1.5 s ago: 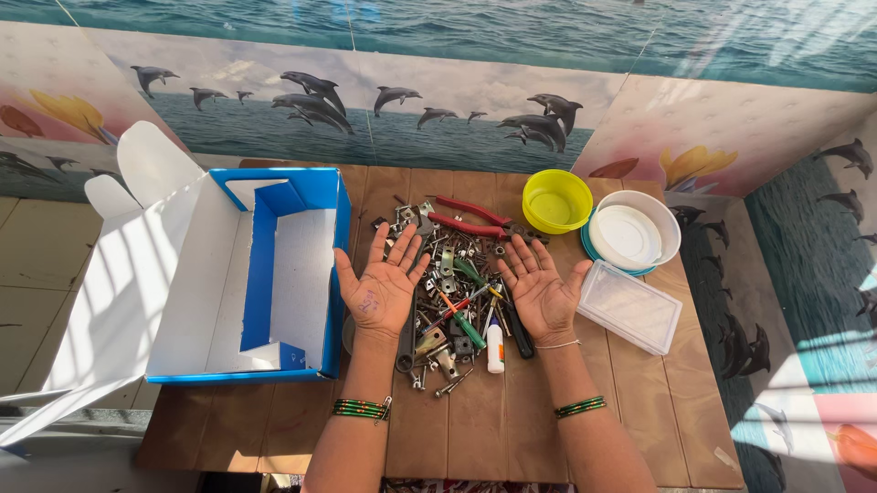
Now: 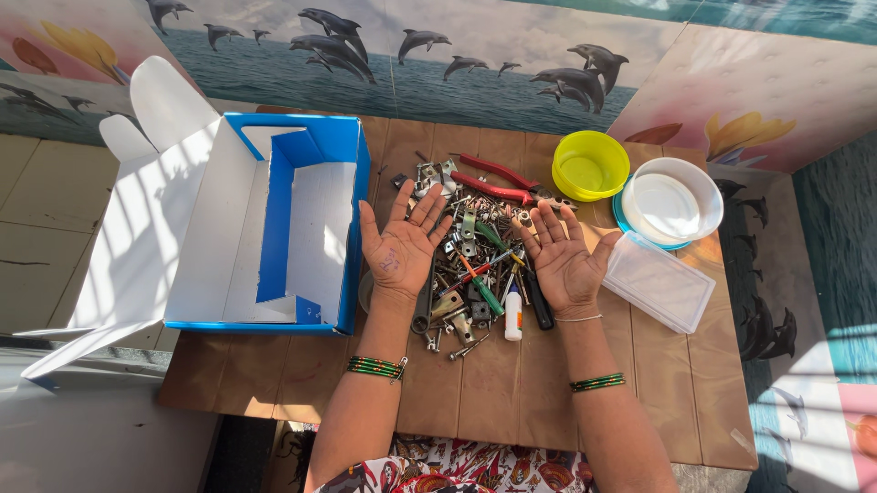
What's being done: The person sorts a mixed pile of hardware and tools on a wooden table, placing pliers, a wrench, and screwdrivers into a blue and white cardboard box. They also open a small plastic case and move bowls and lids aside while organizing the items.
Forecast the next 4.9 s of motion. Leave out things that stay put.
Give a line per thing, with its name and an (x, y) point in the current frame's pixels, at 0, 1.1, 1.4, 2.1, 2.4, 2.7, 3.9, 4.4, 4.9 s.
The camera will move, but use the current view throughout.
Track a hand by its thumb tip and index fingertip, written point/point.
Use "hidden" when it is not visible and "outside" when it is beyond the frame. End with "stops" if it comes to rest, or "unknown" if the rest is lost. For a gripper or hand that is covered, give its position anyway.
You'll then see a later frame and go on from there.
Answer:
blue and white cardboard box: (267, 223) (267, 223) (267, 223) (267, 223) (267, 223) (275, 219) (213, 312) (207, 329) (237, 311)
left hand: (360, 206)/(414, 180) (383, 201)/(422, 182) (444, 214)/(441, 186) (239, 331)/(158, 324) (158, 339)/(97, 350) (94, 303)/(118, 323) (32, 432)/(45, 405) (132, 445)/(73, 469) (454, 421)/(433, 363)
right hand: (623, 231)/(564, 208) (616, 230)/(554, 208) (597, 225)/(542, 206) (366, 336)/(358, 282) (338, 351)/(316, 319) (330, 355)/(319, 337) (283, 475)/(271, 454) (308, 445)/(292, 412) (657, 234)/(667, 221)

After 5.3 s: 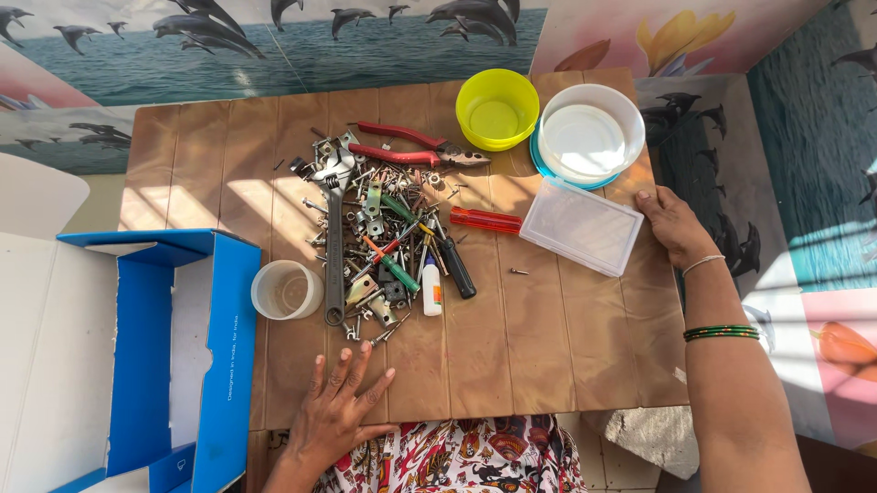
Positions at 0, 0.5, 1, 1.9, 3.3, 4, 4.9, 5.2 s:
small translucent cup: (286, 290) (286, 290) (286, 290) (286, 290) (286, 290) (300, 305) (297, 377) (297, 377)
left hand: (396, 433)/(390, 368) (407, 429)/(404, 372) (404, 405)/(403, 353) (394, 369)/(374, 332) (317, 351)/(274, 327) (336, 409)/(305, 399) (379, 393)/(359, 377) (432, 339)/(421, 310)
right hand: (640, 193)/(636, 194) (651, 181)/(642, 182) (655, 193)/(641, 207) (689, 200)/(690, 190) (442, 278)/(433, 264) (324, 338)/(315, 306) (379, 323)/(372, 301) (473, 223)/(471, 204)

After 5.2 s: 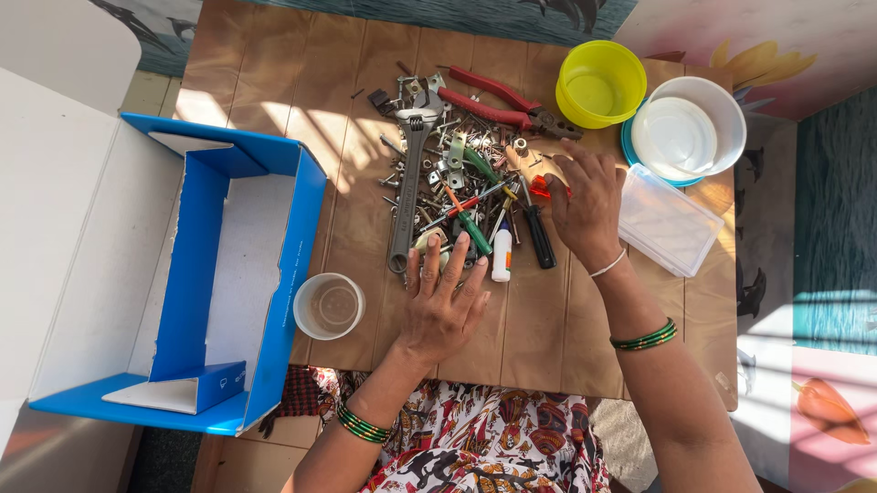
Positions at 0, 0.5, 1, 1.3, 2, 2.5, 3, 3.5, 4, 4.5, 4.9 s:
yellow-green bowl: (600, 84) (603, 88) (560, 121) (566, 219) (631, 296) (586, 269) stops
adjustable steel wrench: (410, 185) (410, 185) (410, 185) (410, 185) (410, 185) (410, 185) (400, 170) (441, 196) (433, 170) (433, 170) (460, 181)
pile of screws, bolts and brackets: (451, 178) (451, 178) (451, 178) (451, 178) (451, 178) (451, 178) (445, 175) (466, 187) (469, 191) (468, 197) (480, 198)
small white glue bottle: (502, 253) (502, 253) (502, 253) (502, 253) (502, 253) (502, 253) (502, 253) (511, 248) (532, 270) stops
green and orange screwdriver: (471, 230) (471, 230) (471, 230) (471, 230) (471, 230) (471, 230) (471, 230) (490, 234) (514, 269) stops
black-handled screwdriver: (537, 237) (537, 237) (537, 237) (537, 237) (537, 237) (539, 234) (540, 232) (541, 230) (559, 242) stops
left hand: (483, 292)/(482, 258) (479, 294)/(475, 257) (478, 293)/(472, 257) (485, 297)/(486, 264) (451, 272)/(423, 232) (406, 216)/(361, 189) (431, 206)/(375, 173) (484, 246)/(437, 194) (434, 199)/(390, 169) (429, 157)/(372, 132) (487, 194)/(446, 152)
right hand: (551, 181)/(555, 160) (569, 148)/(576, 144) (563, 173)/(550, 166) (558, 270)/(548, 256) (571, 295)/(588, 280) (376, 129)/(375, 110) (371, 141)/(378, 119) (436, 173)/(440, 160) (433, 112)/(441, 107) (416, 101)/(425, 98) (443, 140)/(445, 138)

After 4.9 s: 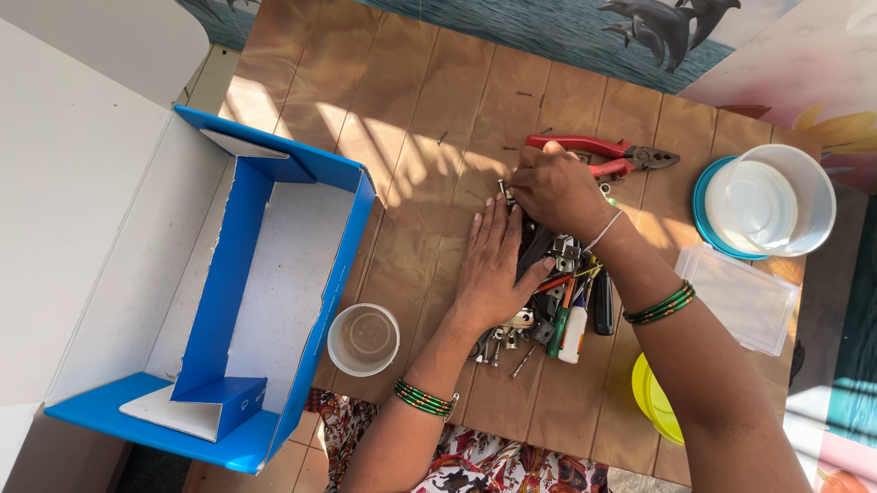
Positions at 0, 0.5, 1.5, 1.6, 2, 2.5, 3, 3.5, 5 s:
yellow-green bowl: (660, 397) (660, 397) (660, 397) (660, 397) (660, 397) (660, 397) (733, 415) (738, 400) (431, 271)
large clear round tub: (773, 200) (773, 200) (773, 200) (773, 200) (773, 200) (773, 200) (773, 200) (773, 200) (798, 212)
red-handled pliers: (603, 156) (619, 178) stops
adjustable steel wrench: (532, 253) (579, 302) stops
pile of screws, bolts and brackets: (545, 267) (549, 271) (549, 271) (549, 271) (553, 279) (583, 285) stops
left hand: (552, 262)/(513, 204) (509, 250)/(474, 206) (499, 246)/(466, 205) (497, 246)/(462, 205) (491, 261)/(461, 212) (533, 328)/(520, 275) (577, 366)/(574, 313) (558, 381)/(533, 320) (655, 390)/(654, 327)
right hand: (511, 190)/(513, 187) (539, 112)/(541, 109) (459, 160)/(443, 140) (454, 161)/(441, 147) (500, 237)/(484, 222) (541, 318)/(536, 295) (682, 444)/(703, 431) (703, 445)/(712, 442) (762, 272)/(794, 261)

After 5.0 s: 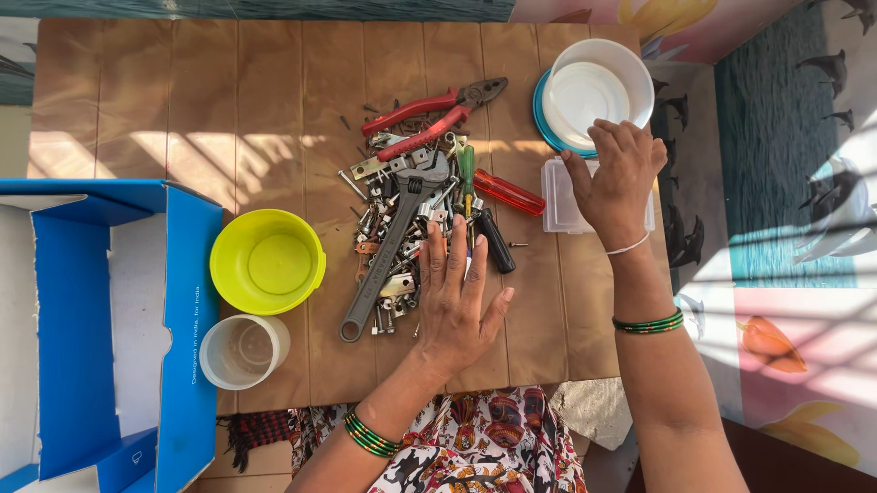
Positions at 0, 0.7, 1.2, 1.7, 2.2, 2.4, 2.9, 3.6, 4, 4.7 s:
large clear round tub: (599, 93) (534, 109) (555, 159) (346, 123) (276, 147) stops
white round lid: (586, 103) (516, 113) (551, 155) (532, 134) stops
clear hinged plastic case: (592, 196) (592, 196) (592, 196) (592, 196) (592, 196) (592, 196) (592, 196) (580, 277) (563, 244) (581, 274)
left hand: (506, 291)/(480, 236) (497, 278)/(466, 223) (440, 279)/(394, 232) (379, 275)/(327, 238) (381, 273)/(330, 237) (395, 271)/(348, 230) (505, 267)/(479, 214) (539, 292)/(518, 240) (513, 264)/(505, 245) (570, 318)/(560, 271)
right hand: (568, 155)/(586, 136) (579, 155)/(570, 153) (607, 195)/(593, 182) (376, 186)/(367, 175) (319, 205)/(305, 188) (344, 209)/(331, 189) (573, 185)/(594, 149) (593, 317)/(602, 238) (595, 273)/(647, 219) (559, 350)/(592, 253)

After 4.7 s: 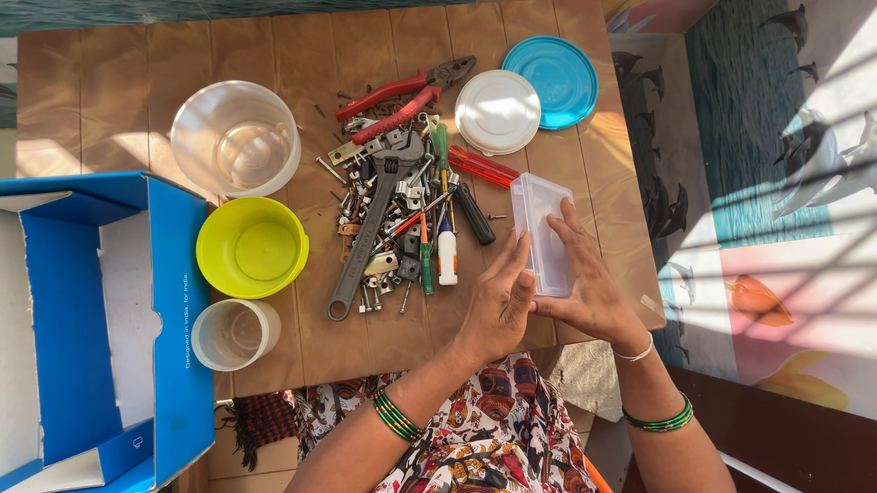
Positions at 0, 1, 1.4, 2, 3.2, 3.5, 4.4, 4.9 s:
white round lid: (497, 111) (497, 111) (497, 111) (497, 111) (497, 111) (497, 111) (507, 108) (523, 64)
blue round lid: (551, 82) (551, 82) (551, 82) (551, 82) (551, 82) (540, 66) (565, 136) (565, 136)
clear hinged plastic case: (545, 236) (573, 223) (572, 217) (594, 211) (572, 234) stops
left hand: (531, 275)/(523, 234) (538, 285)/(516, 246) (545, 289)/(518, 245) (526, 253)/(504, 210) (498, 210)/(482, 169) (504, 183)/(485, 141) (500, 186)/(481, 145) (499, 187)/(478, 148)
right hand: (526, 310)/(555, 215) (657, 251)/(686, 234) (603, 242)/(610, 225) (597, 235)/(598, 218) (557, 123)/(553, 80) (561, 107)/(546, 100) (511, 160)/(516, 83) (552, 66)/(545, 45)

